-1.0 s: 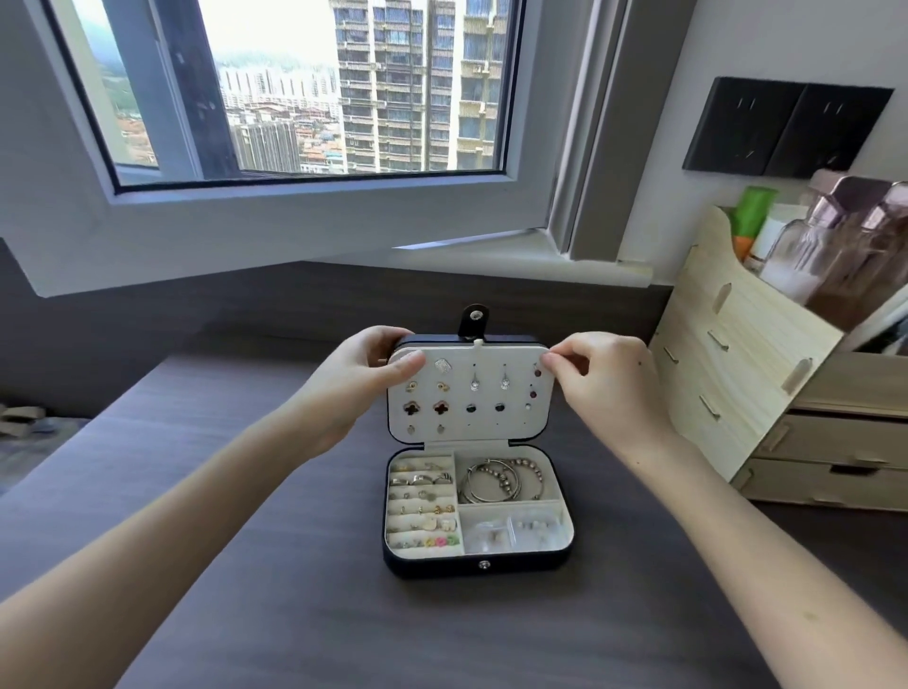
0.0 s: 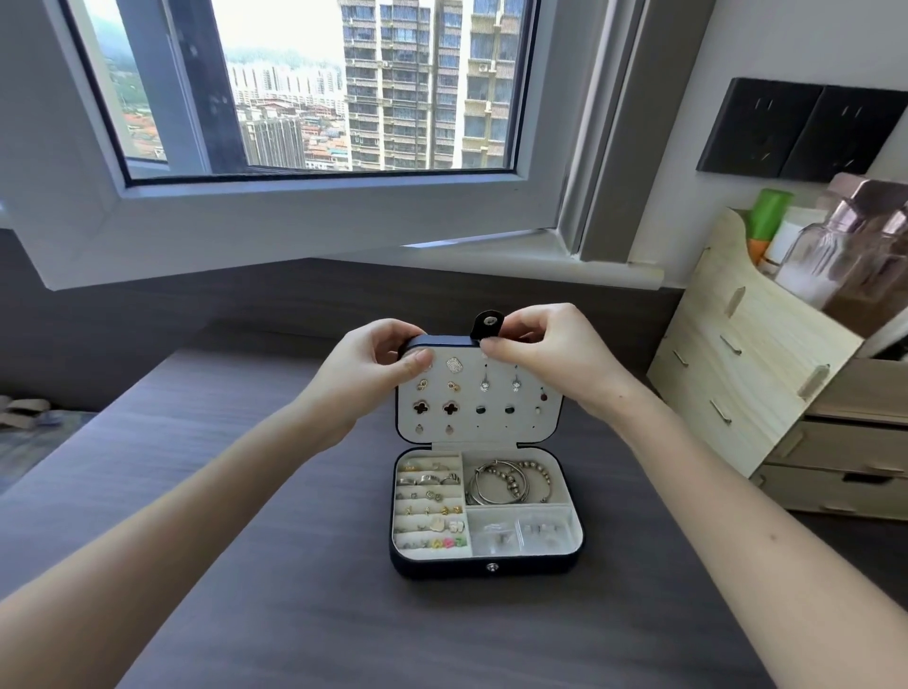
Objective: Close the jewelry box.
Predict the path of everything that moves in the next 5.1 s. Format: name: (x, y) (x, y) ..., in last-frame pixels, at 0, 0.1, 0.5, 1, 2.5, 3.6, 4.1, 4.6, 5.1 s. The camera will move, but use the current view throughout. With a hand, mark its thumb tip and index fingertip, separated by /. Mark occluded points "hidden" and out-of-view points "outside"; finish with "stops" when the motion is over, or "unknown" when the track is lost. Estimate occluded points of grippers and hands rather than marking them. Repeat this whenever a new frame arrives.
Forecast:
black jewelry box: (484, 455) (483, 455) (483, 499) (484, 504) (479, 501) (485, 503) (489, 500) (486, 495) (489, 512)
left hand: (428, 354)/(430, 338) (429, 360)/(430, 344) (428, 473)/(438, 427) (440, 556)/(458, 515) (468, 559)/(462, 530) (507, 563)/(467, 491) (505, 558)/(465, 486) (484, 560)/(458, 499) (467, 568)/(423, 467)
right hand: (479, 340)/(478, 336) (484, 346)/(483, 340) (505, 430)/(517, 434) (539, 522)/(519, 530) (482, 548)/(478, 499) (511, 540)/(489, 496) (509, 545)/(489, 497) (512, 548)/(495, 502) (540, 554)/(539, 476)

